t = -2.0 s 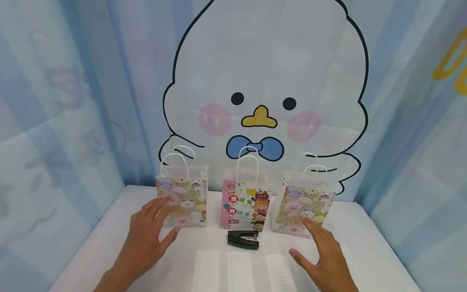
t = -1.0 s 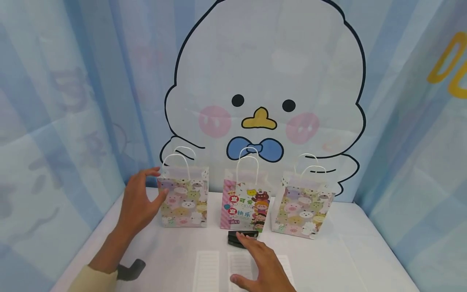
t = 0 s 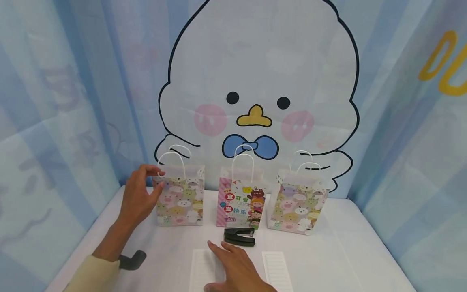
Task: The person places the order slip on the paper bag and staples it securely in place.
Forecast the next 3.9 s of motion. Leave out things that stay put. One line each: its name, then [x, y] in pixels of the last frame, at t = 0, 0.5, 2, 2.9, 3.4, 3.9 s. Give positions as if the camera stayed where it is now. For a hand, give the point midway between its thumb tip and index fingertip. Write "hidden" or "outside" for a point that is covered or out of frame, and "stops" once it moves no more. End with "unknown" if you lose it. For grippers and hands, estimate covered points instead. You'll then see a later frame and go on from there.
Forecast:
white order slip: [202, 271] [202, 271] [194, 274] [189, 223] [180, 203] [174, 203]
right hand: [206, 263] [209, 270] [200, 263] [195, 222] [187, 203] [182, 201]

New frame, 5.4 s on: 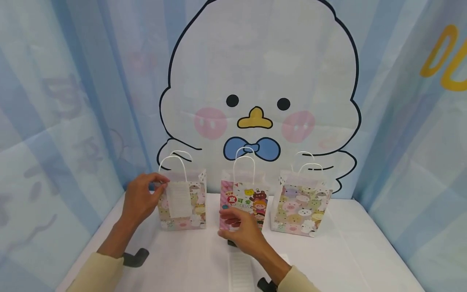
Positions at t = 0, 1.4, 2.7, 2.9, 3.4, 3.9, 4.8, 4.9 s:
black stapler: [232, 243] [242, 239] [207, 207] [206, 206] [188, 198] [179, 178] [167, 170] [167, 171]
right hand: [220, 220] [247, 241] [208, 213] [204, 210] [187, 203] [179, 185] [172, 178] [171, 178]

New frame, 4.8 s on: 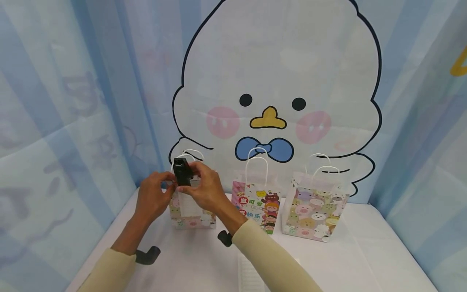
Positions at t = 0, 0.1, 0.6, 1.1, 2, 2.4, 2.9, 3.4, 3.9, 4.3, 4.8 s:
black stapler: [182, 173] [182, 173] [183, 174] [183, 173] [183, 177] [196, 163] [211, 169] [225, 184] [240, 197] [261, 208] [277, 214]
left hand: [179, 181] [179, 181] [179, 181] [179, 181] [179, 181] [180, 182] [181, 182] [180, 181] [174, 179] [188, 177] [219, 178]
right hand: [184, 177] [183, 177] [184, 179] [184, 179] [185, 180] [193, 169] [209, 174] [225, 187] [241, 199] [260, 210] [277, 218]

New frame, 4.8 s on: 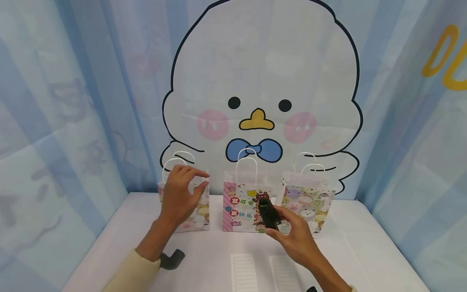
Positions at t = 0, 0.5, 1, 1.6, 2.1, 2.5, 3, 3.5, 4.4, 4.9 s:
black stapler: [268, 212] [285, 224] [296, 232] [305, 244] [307, 249] stops
left hand: [210, 179] [229, 181] [235, 177] [237, 182] stops
right hand: [268, 216] [285, 224] [294, 232] [304, 245] [307, 250] [306, 251] [296, 244] [271, 259] [252, 276] [251, 276]

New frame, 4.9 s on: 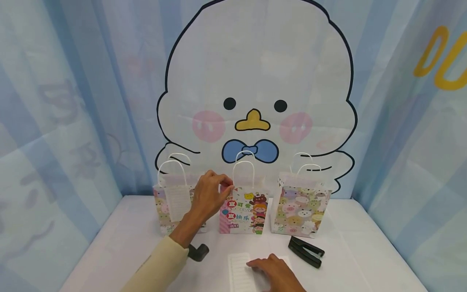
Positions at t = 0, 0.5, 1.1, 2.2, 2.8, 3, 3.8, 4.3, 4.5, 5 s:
white order slip: [242, 274] [242, 274] [241, 273] [243, 273] [245, 271] [250, 262] [247, 217] [245, 212] stops
right hand: [249, 278] [246, 278] [248, 274] [246, 271] [247, 264] [248, 252] [250, 216] [249, 209] stops

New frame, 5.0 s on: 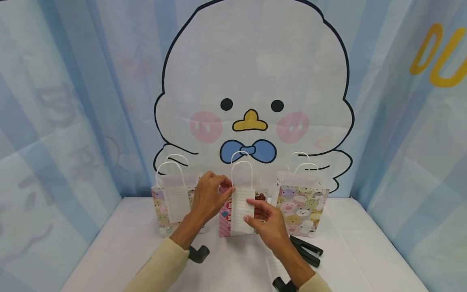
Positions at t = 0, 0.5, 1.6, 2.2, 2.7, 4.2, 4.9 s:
black stapler: [306, 251] [306, 251] [306, 251] [304, 249] [304, 249] [292, 237] [270, 227]
right hand: [247, 208] [258, 213] [293, 230] [303, 241] [304, 247] [292, 237] [270, 223]

